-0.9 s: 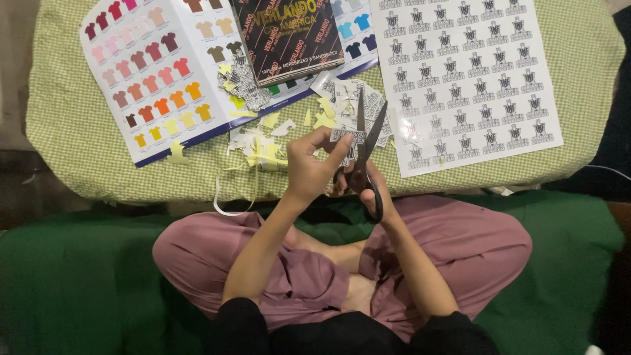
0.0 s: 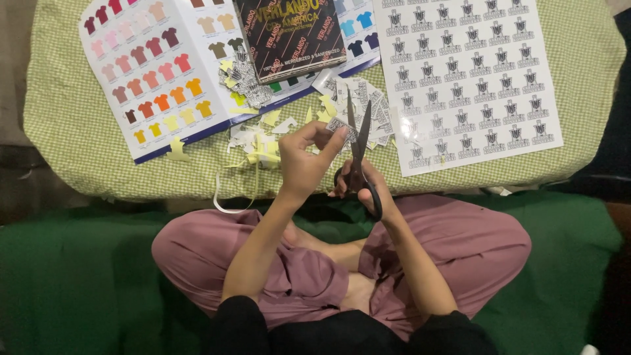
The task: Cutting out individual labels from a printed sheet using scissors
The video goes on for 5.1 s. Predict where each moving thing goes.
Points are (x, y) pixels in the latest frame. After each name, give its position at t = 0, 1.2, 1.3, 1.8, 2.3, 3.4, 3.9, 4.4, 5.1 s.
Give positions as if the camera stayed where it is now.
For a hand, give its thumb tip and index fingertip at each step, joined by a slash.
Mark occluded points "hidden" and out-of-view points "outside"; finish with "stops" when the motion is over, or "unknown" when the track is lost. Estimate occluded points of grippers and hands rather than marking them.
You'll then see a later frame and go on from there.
small black-and-white printed label: (341, 133) (357, 148) (359, 149) (360, 150) (352, 142) (353, 149) (360, 149) (361, 151) (350, 138)
left hand: (349, 129)/(340, 140) (359, 144)/(354, 148) (364, 148)/(356, 152) (363, 149)/(358, 153) (354, 140)/(345, 149) (355, 146)/(347, 154) (360, 147)/(355, 153) (361, 150)/(358, 155) (351, 138)/(345, 144)
right hand: (367, 198)/(342, 171) (382, 195)/(356, 153) (379, 192)/(354, 155) (384, 198)/(352, 153) (378, 200)/(345, 167) (379, 201)/(342, 154) (379, 197)/(349, 149) (380, 199)/(354, 157) (378, 202)/(347, 169)

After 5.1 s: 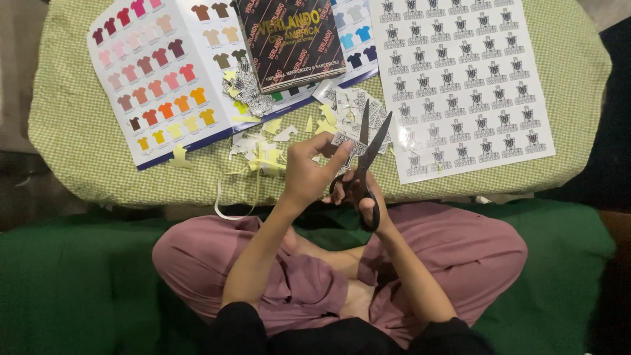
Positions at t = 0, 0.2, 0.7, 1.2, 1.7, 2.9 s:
small black-and-white printed label: (349, 147) (350, 149) (351, 149) (345, 145) (341, 137) (345, 142)
left hand: (350, 147)/(344, 153) (352, 149)/(343, 155) (353, 151)/(343, 155) (350, 143)/(340, 150) (349, 142)/(339, 137) (352, 153)/(352, 143)

